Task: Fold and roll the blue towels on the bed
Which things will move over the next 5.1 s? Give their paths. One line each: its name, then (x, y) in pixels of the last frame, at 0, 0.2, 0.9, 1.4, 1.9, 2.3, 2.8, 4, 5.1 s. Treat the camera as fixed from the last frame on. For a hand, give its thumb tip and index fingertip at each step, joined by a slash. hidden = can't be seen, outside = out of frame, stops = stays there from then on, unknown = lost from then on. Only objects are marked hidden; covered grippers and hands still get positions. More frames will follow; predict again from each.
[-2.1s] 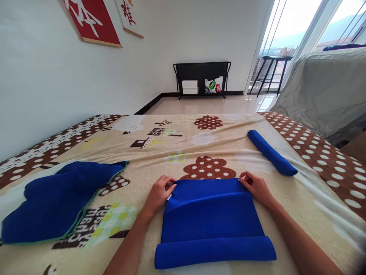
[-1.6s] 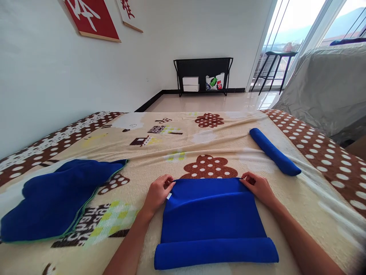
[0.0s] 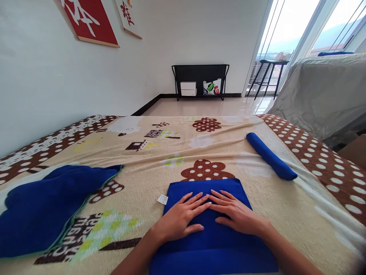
blue towel with white tag: (210, 228) (210, 226) (212, 226) (210, 228) (211, 225) (211, 241) (212, 238) (211, 231) (211, 231)
left hand: (202, 229)/(212, 204) (188, 207)/(193, 188) (185, 198)/(186, 182) outside/(193, 263) outside/(188, 258) outside/(185, 274) outside/(218, 264) (202, 255)/(203, 229) (196, 233)/(196, 211)
right hand: (218, 222)/(206, 205) (227, 205)/(220, 187) (231, 194)/(228, 177) outside/(245, 257) (261, 261)/(246, 250) outside outside/(224, 270) (223, 249)/(219, 225) (227, 225)/(218, 206)

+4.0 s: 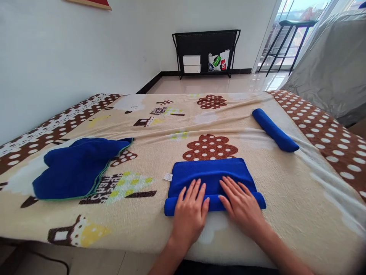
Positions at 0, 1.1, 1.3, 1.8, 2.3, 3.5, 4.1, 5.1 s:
blue towel with white tag: (213, 186) (213, 187) (212, 186) (213, 186) (211, 186) (210, 193) (209, 190) (207, 190)
left hand: (205, 201)/(206, 185) (200, 188)/(200, 173) (201, 182)/(200, 167) (187, 177)/(184, 166) (177, 219)/(187, 203) (192, 212)/(195, 192) (192, 202)/(191, 185) (175, 203)/(179, 189)
right hand: (222, 198)/(220, 183) (226, 183)/(220, 170) (219, 179)/(216, 166) (237, 172)/(235, 160) (255, 210)/(245, 197) (234, 212)/(227, 193) (233, 202)/(232, 184) (245, 198)/(239, 183)

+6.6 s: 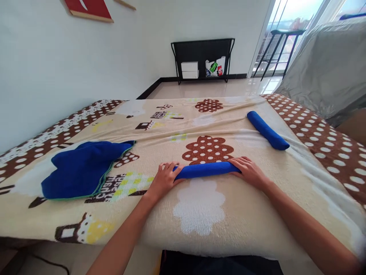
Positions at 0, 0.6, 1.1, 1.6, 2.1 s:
blue towel with white tag: (207, 170) (245, 181) (248, 205) (323, 185) (335, 71)
left hand: (185, 178)/(185, 167) (223, 220)/(218, 202) (235, 236)/(233, 211) (238, 243)/(231, 199) (231, 231)/(230, 199)
right hand: (230, 173)/(226, 163) (264, 170)/(261, 145) (258, 238)/(280, 212) outside/(333, 124) outside

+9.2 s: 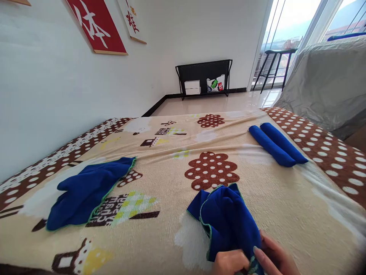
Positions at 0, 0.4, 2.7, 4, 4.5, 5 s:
blue towel with green trim: (228, 223) (224, 226) (211, 180) (210, 192) (211, 195) (211, 199)
left hand: outside outside (126, 143)/(124, 143) (123, 235)/(117, 239) unknown

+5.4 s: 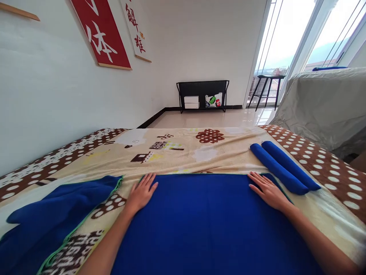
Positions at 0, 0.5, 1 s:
left hand: (160, 184)/(160, 174) (151, 185)/(150, 176) (208, 189)/(205, 176)
right hand: (248, 187)/(245, 174) (259, 181)/(259, 173) (210, 188)/(209, 177)

